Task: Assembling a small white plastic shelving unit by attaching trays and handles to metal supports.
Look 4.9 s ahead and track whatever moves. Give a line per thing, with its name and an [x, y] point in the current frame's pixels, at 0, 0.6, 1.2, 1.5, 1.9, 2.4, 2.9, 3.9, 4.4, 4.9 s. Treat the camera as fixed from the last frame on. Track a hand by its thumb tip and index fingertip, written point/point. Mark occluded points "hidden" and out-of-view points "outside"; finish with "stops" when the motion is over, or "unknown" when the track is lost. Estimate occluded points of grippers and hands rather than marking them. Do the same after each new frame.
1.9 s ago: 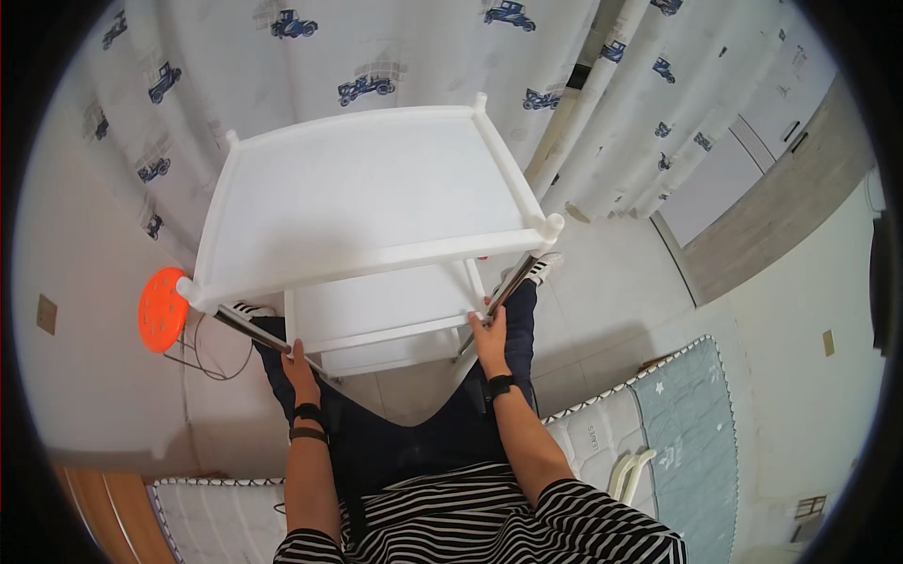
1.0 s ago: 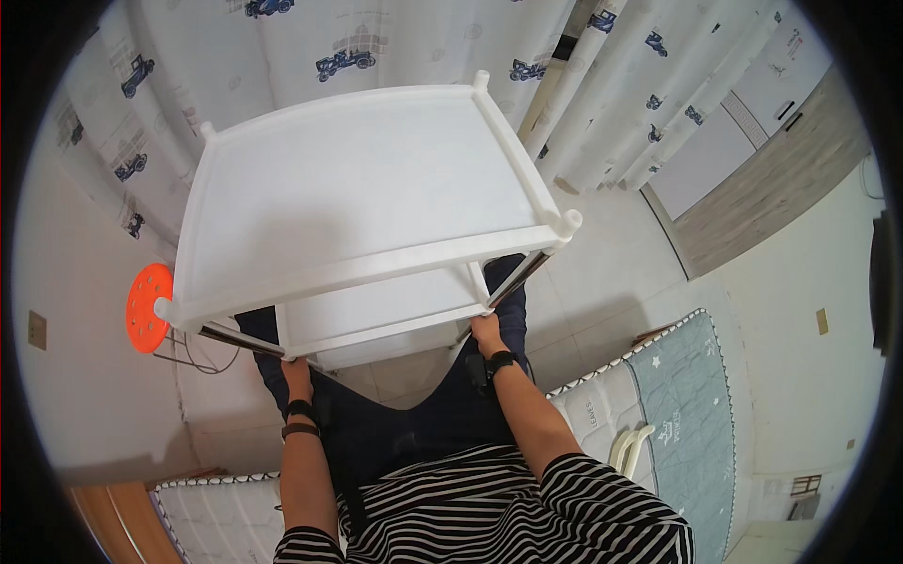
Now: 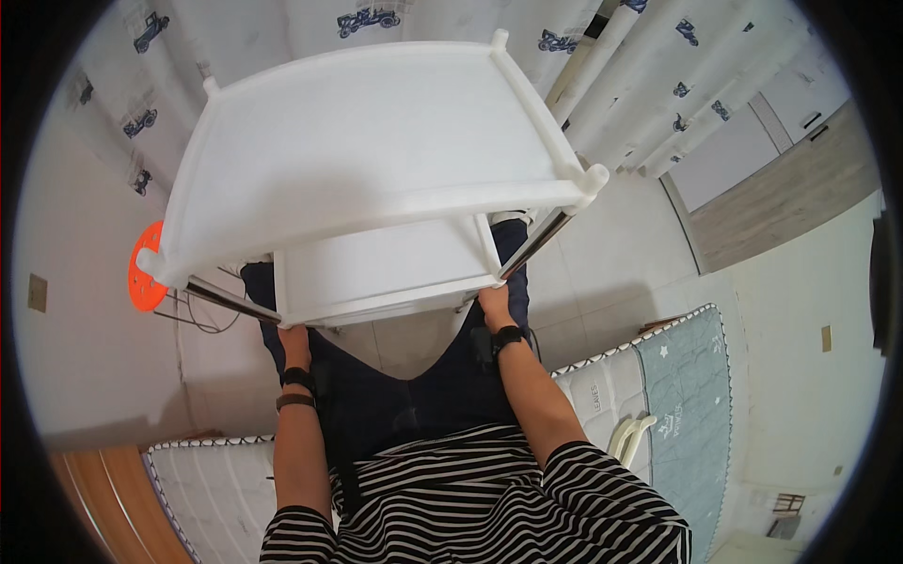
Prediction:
white three-tier shelving unit: [372, 195] [377, 190] [383, 193] [384, 191] [382, 193] [382, 199] [349, 188] [361, 182] [374, 199] [354, 192]
left hand: [299, 312]/[294, 307] [299, 305]/[292, 301] [295, 310]/[291, 305] [294, 307]/[291, 302] [295, 307]/[291, 303] [296, 301]/[293, 298] [286, 303]/[279, 296] [302, 314]/[299, 305] [271, 299]/[269, 288] [262, 291]/[263, 282]
right hand: [482, 276]/[481, 271] [477, 274]/[482, 267] [481, 273]/[480, 268] [481, 272]/[481, 270] [481, 273]/[481, 270] [483, 266]/[484, 264] [463, 277]/[466, 271] [474, 283]/[474, 270] [513, 274]/[508, 266] [620, 479]/[629, 483]

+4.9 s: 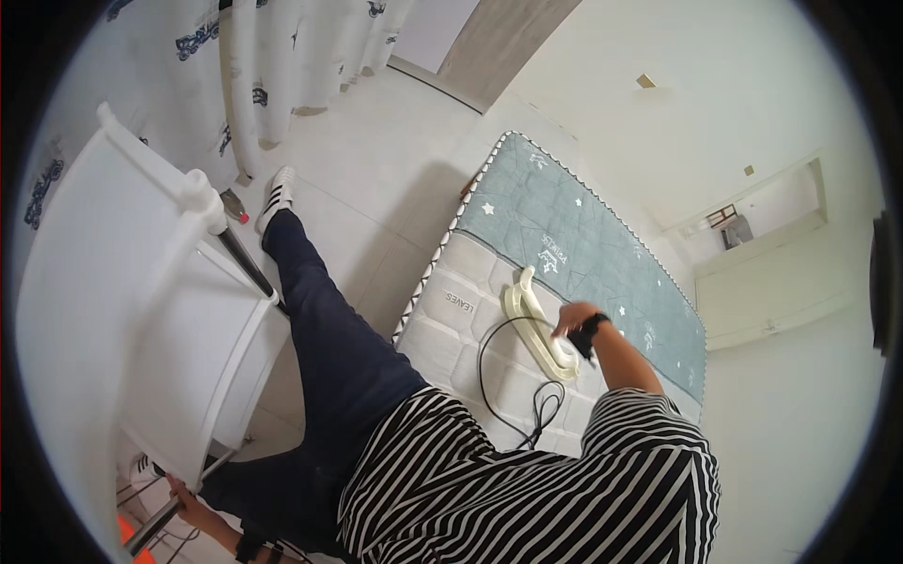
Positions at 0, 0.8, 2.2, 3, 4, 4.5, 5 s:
white three-tier shelving unit: [141, 338] [152, 317] [149, 316] [154, 307] [159, 314] [151, 312] [142, 310]
cream plastic handle: [526, 333] [522, 334] [160, 50] [161, 62] [189, 78] [171, 82] [171, 82]
cream plastic handle: [542, 321] [542, 321] [542, 321] [542, 321] [542, 321] [542, 321] [518, 270]
right hand: [549, 335]/[560, 329] [532, 363]/[542, 353] [189, 30]/[183, 50] [181, 54]/[187, 54] [252, 87]/[240, 101] [539, 298]/[559, 302] [525, 262]/[515, 277]

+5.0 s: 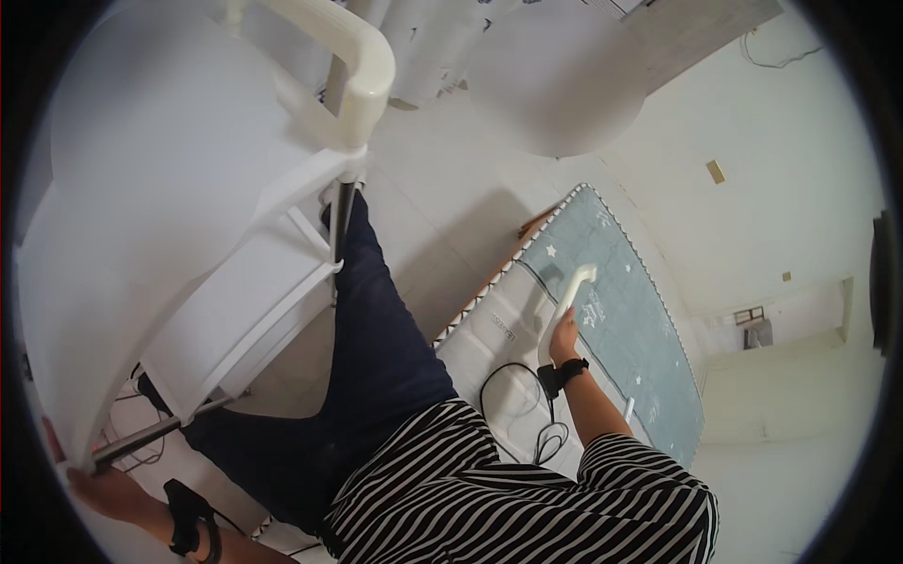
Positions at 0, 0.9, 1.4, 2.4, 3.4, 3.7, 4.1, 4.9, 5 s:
white three-tier shelving unit: [190, 233] [158, 265] [158, 265] [158, 265] [158, 265] [166, 250] [173, 257] [161, 233] [156, 224]
cream plastic handle: [325, 21] [325, 21] [325, 21] [325, 21] [325, 21] [325, 21] [335, 21] [312, 5] [301, 3]
cream plastic handle: [560, 313] [133, 427] hidden hidden hidden hidden hidden hidden hidden
right hand: [565, 308]/[551, 320] [278, 461]/[260, 432] [312, 326]/[319, 338] [316, 320]/[320, 332] [321, 310]/[324, 322] [337, 196]/[355, 161] [318, 186]/[326, 173] [305, 138]/[309, 142] [298, 127]/[302, 132]

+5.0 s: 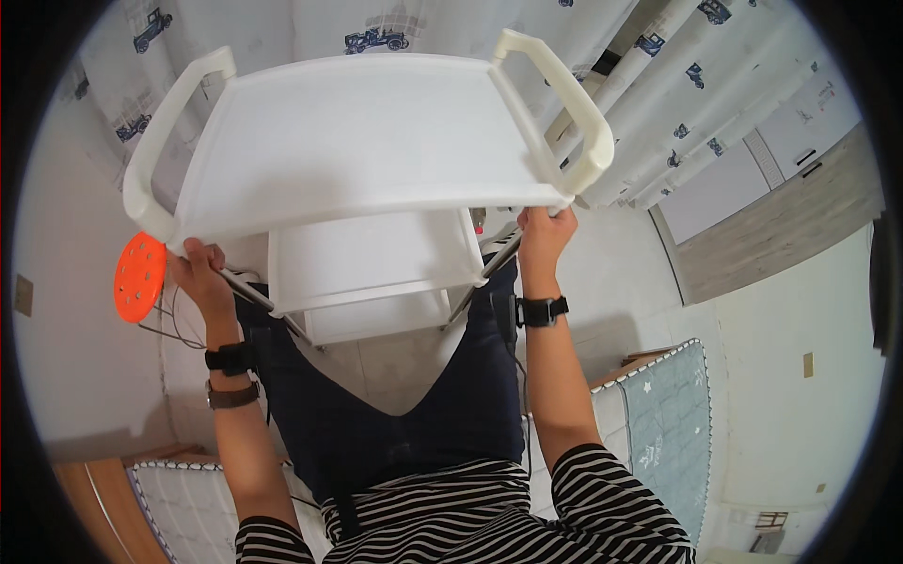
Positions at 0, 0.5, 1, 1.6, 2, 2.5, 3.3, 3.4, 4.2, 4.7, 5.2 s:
white three-tier shelving unit: [367, 186] [368, 228] [369, 171] [372, 166] [368, 219] [373, 166] [376, 165] [377, 180] [371, 179] [375, 211] [371, 216]
cream plastic handle: [569, 89] [601, 121] [564, 77] [557, 74] [603, 125] [562, 77] [566, 80] [580, 97] [569, 87] [597, 123] [599, 129]
cream plastic handle: [159, 124] [127, 168] [171, 109] [180, 102] [133, 163] [182, 106] [181, 100] [166, 120] [168, 112] [148, 144] [138, 157]
left hand: [183, 240]/[193, 239] [168, 323]/[177, 295] [194, 215]/[200, 213] [197, 206]/[206, 207] [170, 302]/[186, 282] [205, 200]/[212, 203] [202, 199]/[208, 203] [192, 226]/[199, 232] [195, 214]/[202, 220] [174, 268]/[191, 270] [175, 286]/[190, 284]
right hand: [535, 194]/[536, 200] [556, 252]/[554, 255] [533, 176]/[529, 182] [531, 172]/[526, 178] [558, 248]/[552, 252] [530, 168]/[525, 174] [533, 173]/[529, 176] [539, 194]/[535, 198] [535, 183]/[534, 189] [553, 230]/[550, 235] [549, 236]/[547, 239]

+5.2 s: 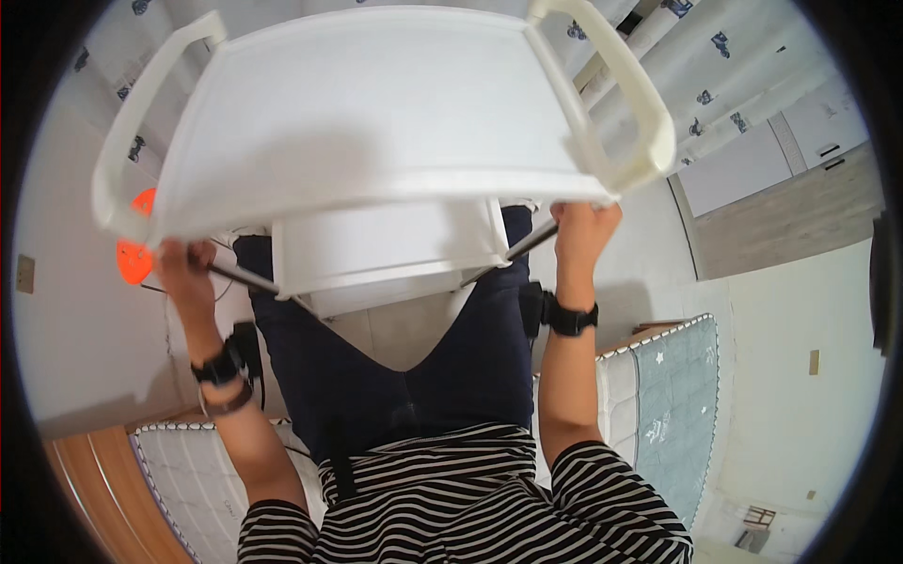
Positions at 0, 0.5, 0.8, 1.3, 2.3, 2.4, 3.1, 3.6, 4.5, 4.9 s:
white three-tier shelving unit: [378, 158] [382, 127] [377, 112] [375, 158] [367, 144] [365, 144] [343, 141] [364, 157] [345, 161] [366, 157]
cream plastic handle: [626, 70] [602, 44] [591, 29] [626, 76] [599, 53] [599, 46] [560, 15] [598, 43] [547, 24] [585, 40]
cream plastic handle: [131, 110] [162, 68] [163, 60] [127, 118] [122, 107] [120, 110] [105, 131] [122, 141] [104, 153] [120, 135]
left hand: [166, 236]/[182, 234] [180, 163]/[198, 172] [182, 143]/[199, 149] [151, 241]/[175, 229] [146, 229]/[166, 208] [147, 231]/[168, 211] [149, 238]/[167, 224] [176, 286]/[183, 253] [154, 295]/[170, 259] [172, 286]/[185, 248]
right hand: [570, 181]/[568, 185] [553, 129]/[553, 135] [544, 108]/[540, 116] [566, 175]/[561, 178] [543, 164]/[540, 169] [541, 151]/[540, 155] [529, 127]/[524, 133] [596, 196]/[590, 201] [583, 185]/[579, 192] [599, 187]/[595, 189]

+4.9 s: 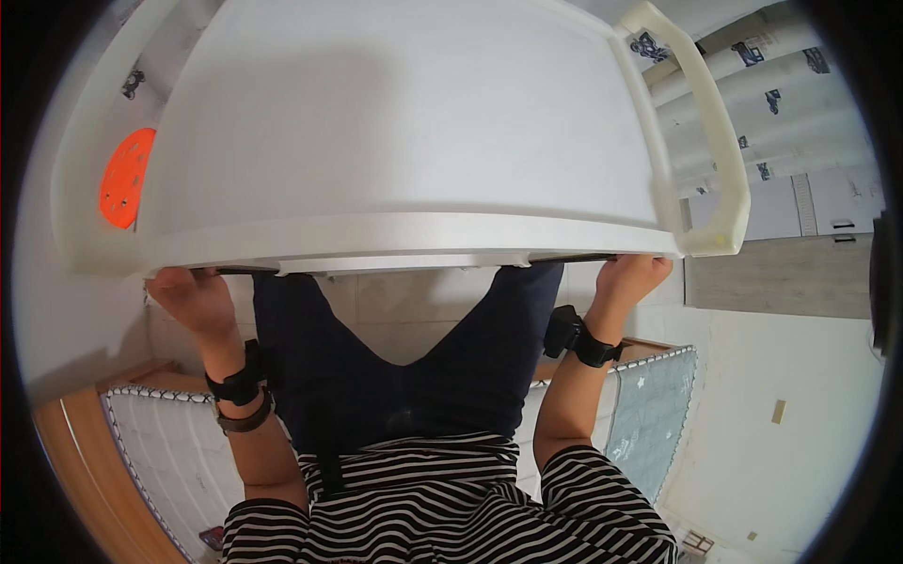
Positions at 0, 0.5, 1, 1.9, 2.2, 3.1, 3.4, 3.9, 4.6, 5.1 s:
white three-tier shelving unit: [406, 141] [427, 142] [414, 142] [435, 122] [435, 125] [406, 122] stops
cream plastic handle: [711, 106] [728, 129] [718, 135] [714, 111] [716, 122] [724, 117] [717, 112] [712, 116] [706, 104] [718, 110]
cream plastic handle: [96, 87] [116, 84] [129, 24] [144, 26] [141, 30] [119, 31] [117, 28] hidden [111, 47] [117, 50]
left hand: [154, 282]/[171, 225] [178, 271]/[199, 222] [140, 214]/[171, 176] [119, 192]/[136, 135] [119, 193]/[142, 138] [82, 135]/[105, 113] [84, 132]/[104, 109] [85, 133]/[90, 107] [74, 138]/[82, 114] [85, 147]/[89, 142]
right hand: [643, 228]/[639, 229] [655, 226]/[650, 234] [617, 231]/[610, 238] [680, 223]/[677, 188] [689, 225]/[669, 189] [745, 187]/[729, 173] [739, 188]/[726, 179] [736, 193]/[726, 185] stops

